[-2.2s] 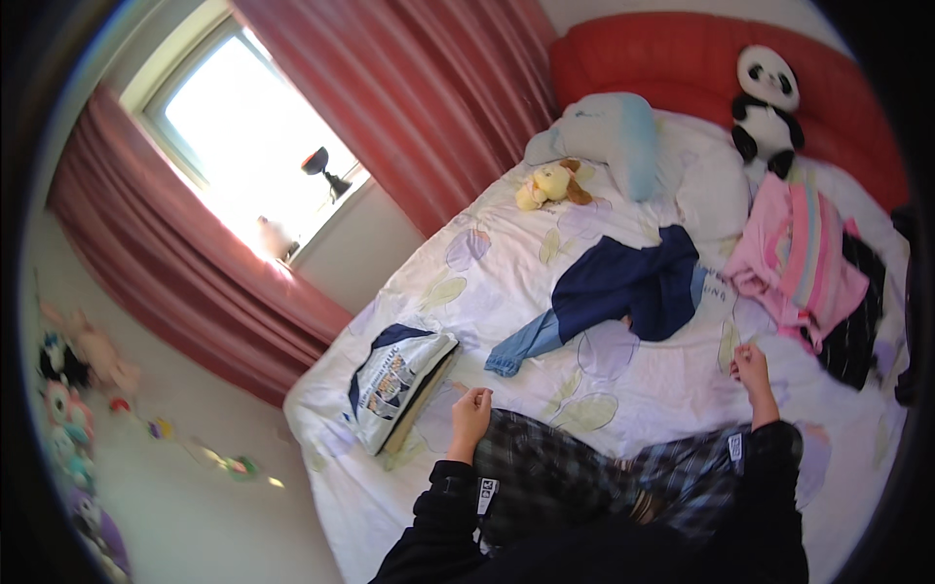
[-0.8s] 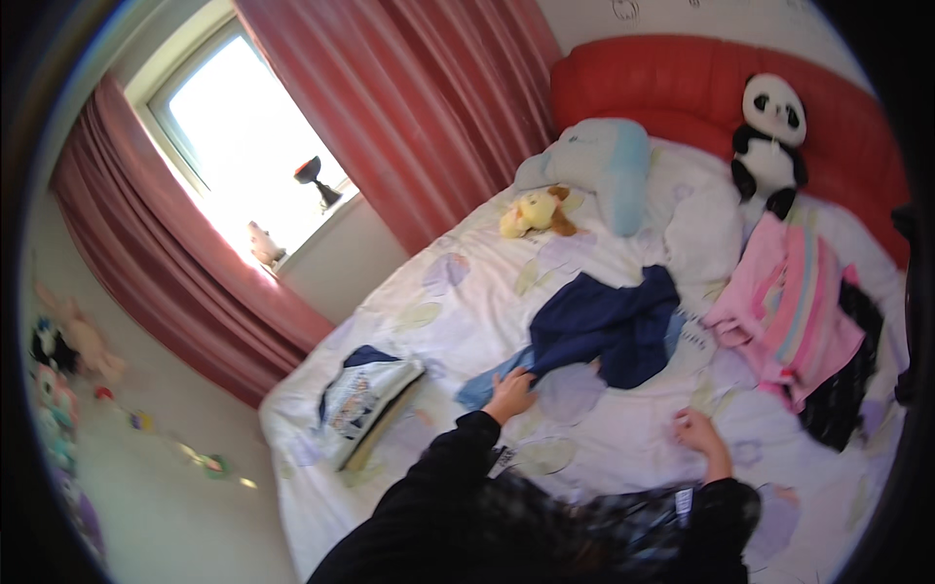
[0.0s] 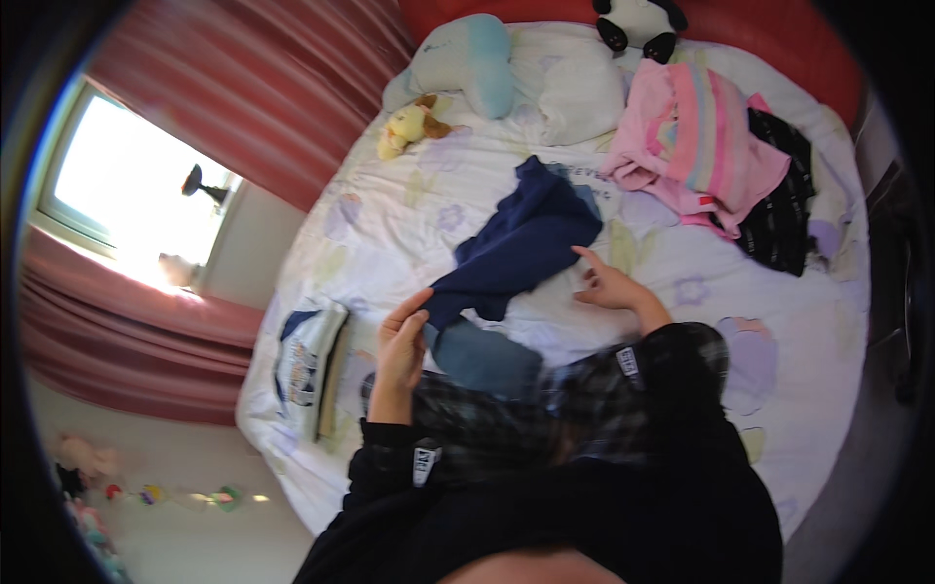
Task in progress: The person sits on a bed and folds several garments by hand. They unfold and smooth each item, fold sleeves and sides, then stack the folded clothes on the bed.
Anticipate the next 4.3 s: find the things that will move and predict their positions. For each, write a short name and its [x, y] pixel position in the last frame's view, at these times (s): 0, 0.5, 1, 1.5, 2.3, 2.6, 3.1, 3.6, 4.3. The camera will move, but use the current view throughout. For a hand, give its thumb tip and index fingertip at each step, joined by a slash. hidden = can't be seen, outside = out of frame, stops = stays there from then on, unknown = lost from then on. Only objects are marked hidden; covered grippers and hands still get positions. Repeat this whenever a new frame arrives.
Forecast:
navy sweatshirt with denim sleeves: [520, 248] [524, 258] [528, 252] [534, 276] [368, 325] [354, 310] [348, 333] [327, 300] [393, 197]
left hand: [424, 308]/[427, 289] [496, 343]/[509, 323] [512, 346]/[492, 313] [473, 370]/[477, 352] [251, 311]/[261, 298] [220, 323]/[232, 312] [196, 325]/[211, 311] [156, 321]/[165, 298] [190, 231]/[204, 223]
right hand: [575, 301]/[575, 247] [545, 340]/[546, 304] [546, 291]/[541, 288] [556, 344]/[554, 324] [476, 342]/[463, 300] [422, 347]/[422, 324] [406, 389]/[391, 374] [402, 332]/[387, 308] outside

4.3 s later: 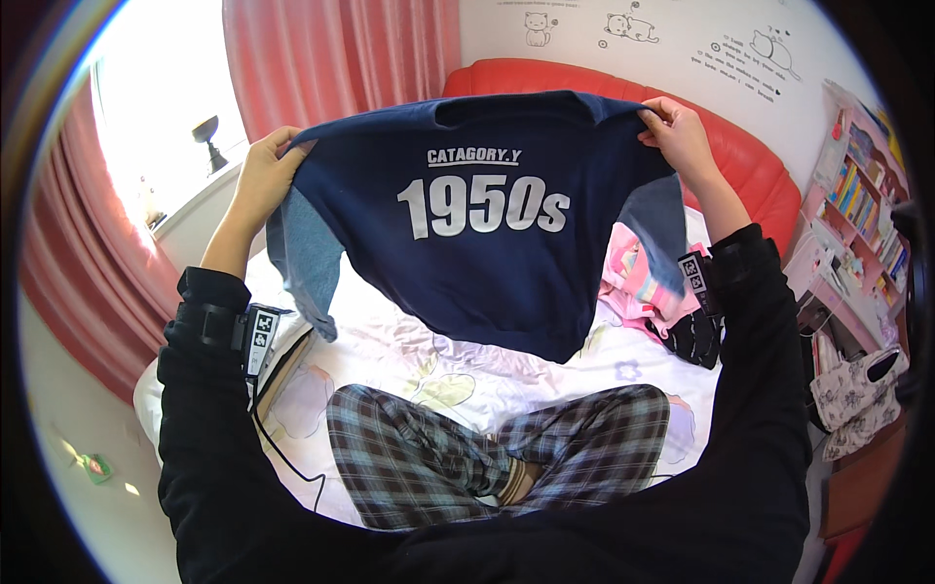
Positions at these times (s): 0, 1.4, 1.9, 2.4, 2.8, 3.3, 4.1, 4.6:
navy sweatshirt with denim sleeves: [475, 222] [484, 334] [484, 334] [485, 337] stops
left hand: [312, 136]/[316, 143] [415, 264]/[393, 243] [420, 375]/[398, 367] [413, 381]/[406, 386] [398, 389]/[394, 400] [409, 387]/[402, 388] stops
right hand: [640, 109]/[637, 109] [547, 243]/[564, 219] [556, 368]/[562, 362] [557, 380]/[554, 379] [574, 384]/[571, 385] [565, 384]/[563, 382] stops

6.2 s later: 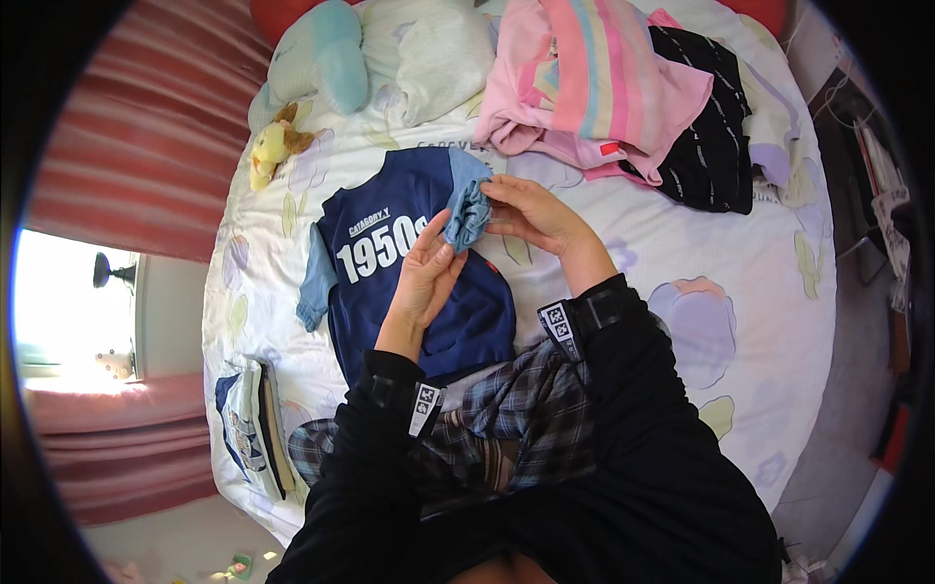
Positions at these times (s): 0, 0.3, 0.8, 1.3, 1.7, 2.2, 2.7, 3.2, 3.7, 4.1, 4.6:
navy sweatshirt with denim sleeves: [409, 263] [402, 265] [405, 265] [410, 267] [415, 268] [419, 275] [424, 273] [410, 269] [403, 274] [414, 292] [400, 299]
left hand: [446, 242]/[449, 215] [466, 237]/[455, 218] [466, 229]/[450, 229] [461, 232]/[447, 238] [503, 280]/[490, 277] [310, 317]/[309, 328] [312, 314]/[313, 318] [340, 311]/[341, 293] [301, 311]/[313, 290] [309, 313]/[313, 310] [317, 309]/[311, 308]
right hand: [486, 184]/[476, 191] [476, 223]/[475, 206] [502, 197]/[509, 186] [500, 220]/[502, 206] [542, 219]/[525, 214] [581, 163]/[604, 126] [518, 194]/[519, 159] [357, 316]/[359, 292] [356, 314]/[357, 312] [346, 287]/[346, 289] [332, 319]/[333, 306]

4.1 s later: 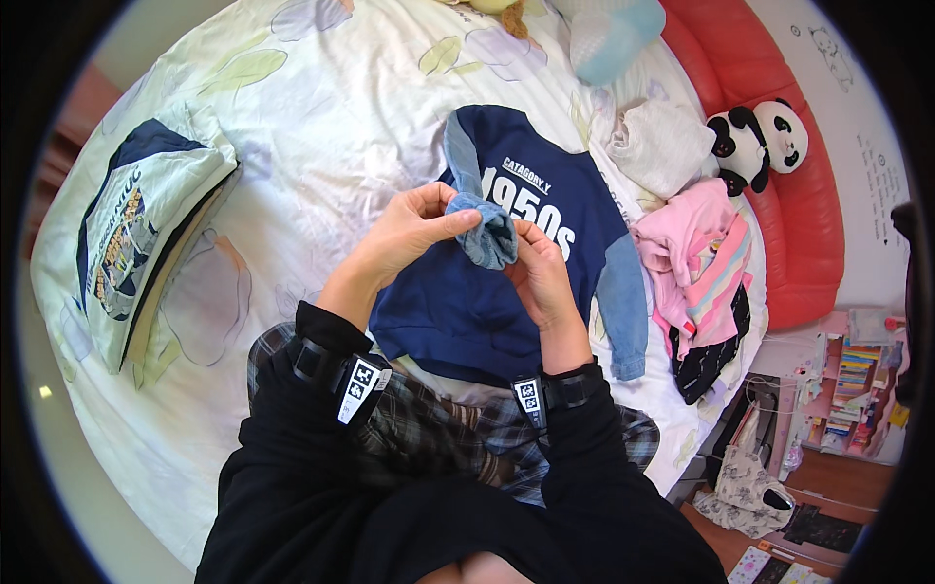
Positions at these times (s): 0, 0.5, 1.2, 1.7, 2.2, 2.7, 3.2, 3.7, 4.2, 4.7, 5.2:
navy sweatshirt with denim sleeves: [494, 266] [487, 264] [488, 258] [503, 251] [498, 252] [502, 252] [492, 252] [479, 245] [490, 253] [497, 260] [494, 263]
left hand: [473, 216]/[469, 213] [463, 212]/[456, 202] [432, 228]/[453, 200] [250, 152]/[232, 129] [400, 220]/[380, 203] [401, 314]/[409, 290] [396, 318]/[406, 281] [412, 337]/[400, 320] [416, 338]/[402, 322] [421, 330]/[405, 315] [429, 258]/[410, 247]
right hand: [512, 230]/[505, 228] [480, 247]/[491, 234] [491, 245]/[492, 215] [503, 311]/[501, 283] [578, 343]/[581, 340] [563, 361]/[564, 352] [566, 353]/[591, 334] [628, 333]/[630, 333] [701, 301]/[709, 300] [682, 255]/[683, 232] [556, 326]/[572, 296]

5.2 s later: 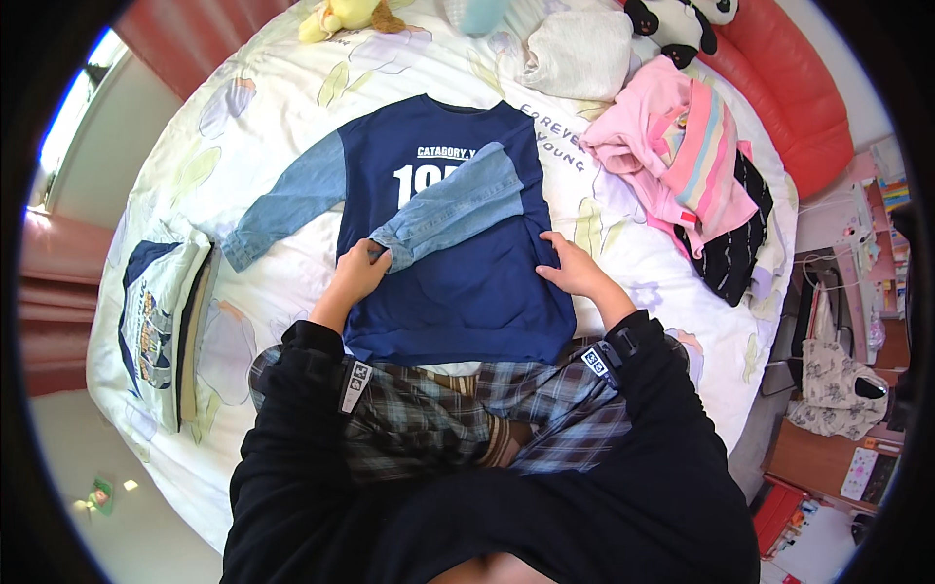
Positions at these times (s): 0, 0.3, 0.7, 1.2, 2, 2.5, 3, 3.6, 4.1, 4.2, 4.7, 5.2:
navy sweatshirt with denim sleeves: [450, 234] [449, 232] [455, 236] [471, 237] [467, 235] [466, 235] [454, 236] [454, 236] [431, 238] [435, 238] [462, 228] [462, 228]
left hand: [388, 254]/[374, 251] [380, 238]/[383, 249] [371, 244]/[369, 236] [413, 201]/[388, 203] [498, 120]/[485, 133] [528, 118]/[512, 110] [489, 170]/[476, 162] [390, 193]/[377, 213] [249, 233]/[250, 233] [225, 216]/[223, 215] [375, 247]/[375, 239] [456, 294]/[477, 249]
right hand: [539, 270]/[545, 235] [547, 273]/[541, 238] [563, 272]/[554, 248] [534, 246]/[535, 229] [514, 261]/[539, 229] [521, 251]/[549, 225] [525, 244]/[552, 218] [540, 244]/[557, 220] [545, 245]/[560, 219] stops

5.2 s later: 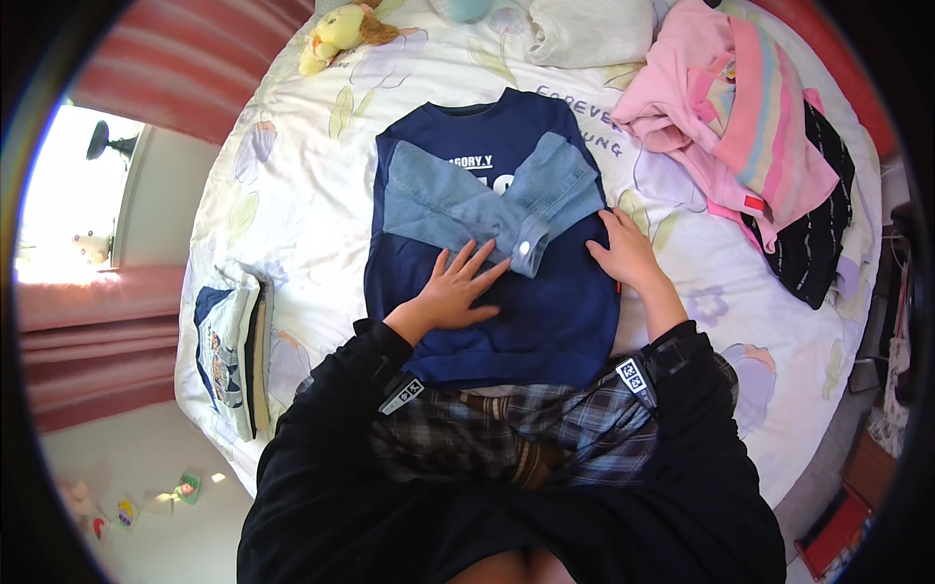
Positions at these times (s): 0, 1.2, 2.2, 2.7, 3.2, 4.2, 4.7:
navy sweatshirt with denim sleeves: [489, 242] [474, 264] [467, 328] [486, 245] [500, 228] [490, 229] [490, 229]
left hand: [491, 311]/[509, 262] [369, 339]/[376, 316] [355, 403]/[354, 389] [364, 204]/[372, 217] [391, 182]/[386, 193] [417, 248]/[390, 222] [454, 205]/[444, 173]
right hand: [591, 245]/[605, 212] [615, 334]/[606, 332] [629, 413]/[637, 400] [624, 178]/[635, 190] [593, 142]/[604, 146] [583, 232]/[599, 198] [526, 203]/[526, 170]

